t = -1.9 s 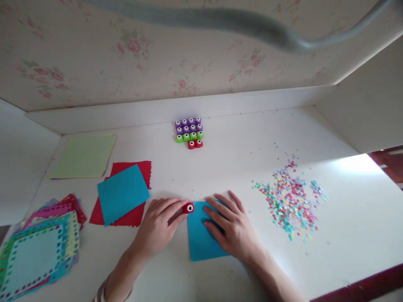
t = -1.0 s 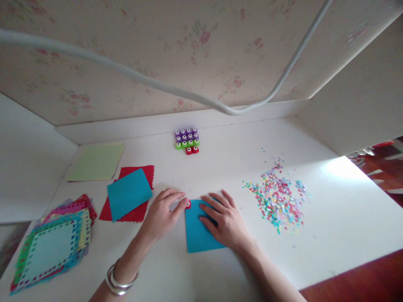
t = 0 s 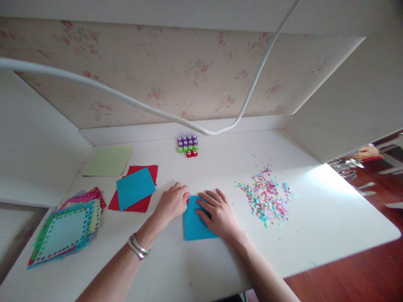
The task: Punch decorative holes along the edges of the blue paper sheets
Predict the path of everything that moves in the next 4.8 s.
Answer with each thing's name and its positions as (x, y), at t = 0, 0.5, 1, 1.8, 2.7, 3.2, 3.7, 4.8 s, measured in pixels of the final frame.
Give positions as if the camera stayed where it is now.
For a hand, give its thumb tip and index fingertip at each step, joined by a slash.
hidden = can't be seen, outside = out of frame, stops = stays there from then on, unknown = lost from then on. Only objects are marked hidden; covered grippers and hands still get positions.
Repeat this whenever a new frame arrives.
blue paper sheet: (201, 218) (201, 218) (200, 217) (189, 231) (203, 211) (205, 208) (206, 218) (210, 223)
red craft punch: (187, 200) (179, 194) (175, 194) (213, 187) (224, 170) stops
red craft punch: (195, 154) (195, 154) (195, 154) (195, 154) (196, 154) (189, 181) (189, 183) (184, 204)
left hand: (187, 193)/(187, 198) (177, 189)/(178, 192) (174, 199)/(176, 191) (181, 232)/(185, 226) (196, 224)/(201, 215) (189, 207)/(194, 203) (187, 185)/(193, 180) (182, 207)/(184, 198)

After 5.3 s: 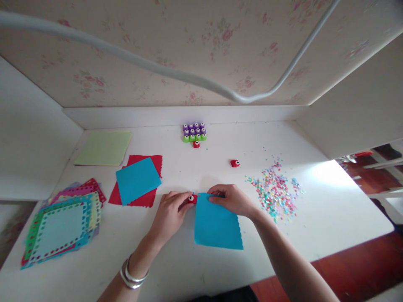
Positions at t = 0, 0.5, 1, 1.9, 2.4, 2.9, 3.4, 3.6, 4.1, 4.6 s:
blue paper sheet: (218, 221) (221, 221) (219, 219) (210, 216) (210, 215) (211, 216) stops
left hand: (192, 203)/(193, 193) (192, 203)/(193, 193) (194, 206)/(196, 197) (192, 206)/(194, 196) (192, 205)/(195, 196) (192, 205)/(194, 197) (192, 206)/(194, 197) (192, 205)/(194, 197) (197, 201)/(197, 194) (198, 196)/(193, 202)
right hand: (212, 198)/(208, 197) (213, 199)/(209, 197) (211, 197)/(207, 195) (212, 212)/(204, 202) stops

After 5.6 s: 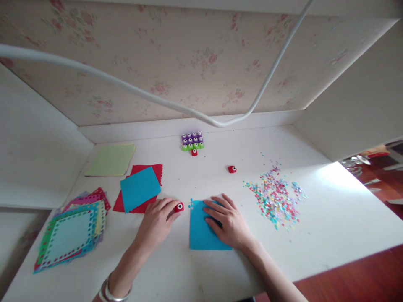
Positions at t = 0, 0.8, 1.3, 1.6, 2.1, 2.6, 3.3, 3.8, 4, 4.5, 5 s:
blue paper sheet: (209, 225) (207, 224) (207, 216) (207, 211) (209, 211) (210, 215) (217, 214) (221, 211) (218, 216) (218, 218) (216, 221)
red craft punch: (179, 207) (243, 172) (238, 169) stops
red craft punch: (195, 153) (195, 153) (195, 153) (195, 153) (191, 157) (187, 188) (188, 197) (190, 206) (191, 208) (192, 209) (193, 210)
left hand: (179, 211)/(181, 202) (193, 238)/(200, 233) (199, 239)/(204, 227) (200, 236)/(204, 225) (199, 238)/(206, 225) (199, 237)/(207, 227) (189, 201)/(189, 192) (190, 211)/(190, 201) (190, 212)/(191, 201) (193, 214)/(194, 203) (195, 215)/(195, 205)
right hand: (209, 220)/(202, 211) (245, 173)/(245, 170) (243, 169)/(241, 165) (210, 163)/(206, 156) (191, 161)/(191, 155) (187, 190)/(175, 183) (221, 203)/(222, 187) (227, 198)/(230, 193) (222, 201)/(225, 192) (220, 204)/(222, 193) (219, 206)/(219, 192)

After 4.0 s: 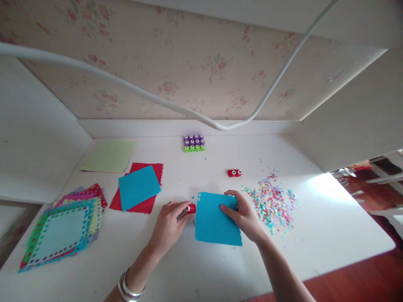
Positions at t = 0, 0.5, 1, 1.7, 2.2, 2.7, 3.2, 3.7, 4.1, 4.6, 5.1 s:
blue paper sheet: (218, 218) (217, 221) (216, 223) (209, 223) (209, 222) (208, 223) (209, 224) stops
red craft punch: (190, 209) (191, 210) (193, 212) (193, 211) (193, 210) (194, 211) (192, 209) (192, 209) (182, 209) (182, 220) (238, 187)
left hand: (190, 213)/(191, 202) (193, 215)/(194, 204) (195, 216)/(195, 206) (190, 215)/(193, 206) (190, 214)/(193, 205) (190, 215)/(194, 206) (198, 206)/(197, 207) (196, 206)/(194, 211) (183, 205)/(183, 206) (182, 224)/(183, 209) (194, 238)/(196, 239)
right hand: (223, 204)/(225, 195) (221, 207)/(222, 196) (220, 209)/(219, 195) (212, 220)/(206, 207) (213, 221)/(206, 207) (213, 220)/(207, 207) (212, 220)/(207, 207) (212, 221)/(207, 208) (212, 221)/(207, 209) (212, 223)/(207, 208) (241, 189)/(238, 184)

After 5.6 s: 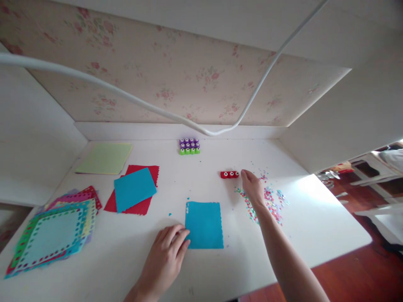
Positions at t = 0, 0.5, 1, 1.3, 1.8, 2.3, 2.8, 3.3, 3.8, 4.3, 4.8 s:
blue paper sheet: (204, 225) (206, 223) (209, 215) (209, 208) (208, 208) (209, 207) (205, 207) (204, 209) (201, 210) stops
green craft punch: (182, 152) (182, 152) (182, 152) (182, 152) (183, 151) (174, 171) (183, 199) (185, 201) stops
left hand: (186, 241)/(192, 233) (190, 236)/(195, 228) (190, 237)/(197, 229) (183, 197)/(187, 196) (176, 160)/(186, 150) (173, 173)/(178, 168) (181, 203)/(184, 194) (185, 204)/(188, 196) stops
right hand: (242, 172)/(240, 171) (214, 216)/(213, 201) (218, 200)/(215, 201) (217, 194)/(213, 189) (216, 194)/(216, 185) (220, 193)/(216, 191) (212, 197)/(212, 190) (210, 198)/(209, 192) (202, 214)/(199, 202) stops

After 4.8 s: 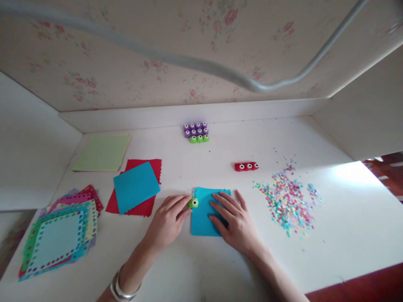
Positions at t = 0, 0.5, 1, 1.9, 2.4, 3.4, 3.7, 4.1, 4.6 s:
blue paper sheet: (211, 212) (211, 214) (211, 214) (211, 219) (213, 218) (212, 213) (214, 210) (216, 208) (223, 210)
green craft punch: (193, 203) (196, 204) (195, 204) (181, 216) (236, 191) (253, 168) (257, 163) stops
green craft punch: (206, 138) (206, 138) (206, 138) (206, 138) (206, 138) (206, 138) (205, 139) (204, 155) (188, 196)
left hand: (190, 210)/(194, 197) (196, 199)/(198, 199) (195, 198)/(195, 204) (180, 219)/(182, 204) (199, 240)/(203, 230) (198, 240)/(206, 234) (201, 242)/(207, 231) (203, 240)/(210, 227) (193, 222)/(199, 214)
right hand: (214, 217)/(209, 204) (214, 217)/(210, 205) (214, 218)/(210, 205) (213, 223)/(208, 208) (244, 197)/(239, 189) (252, 150)/(249, 147) (207, 145)/(203, 136) (208, 152)/(204, 147) (211, 190)/(210, 179)

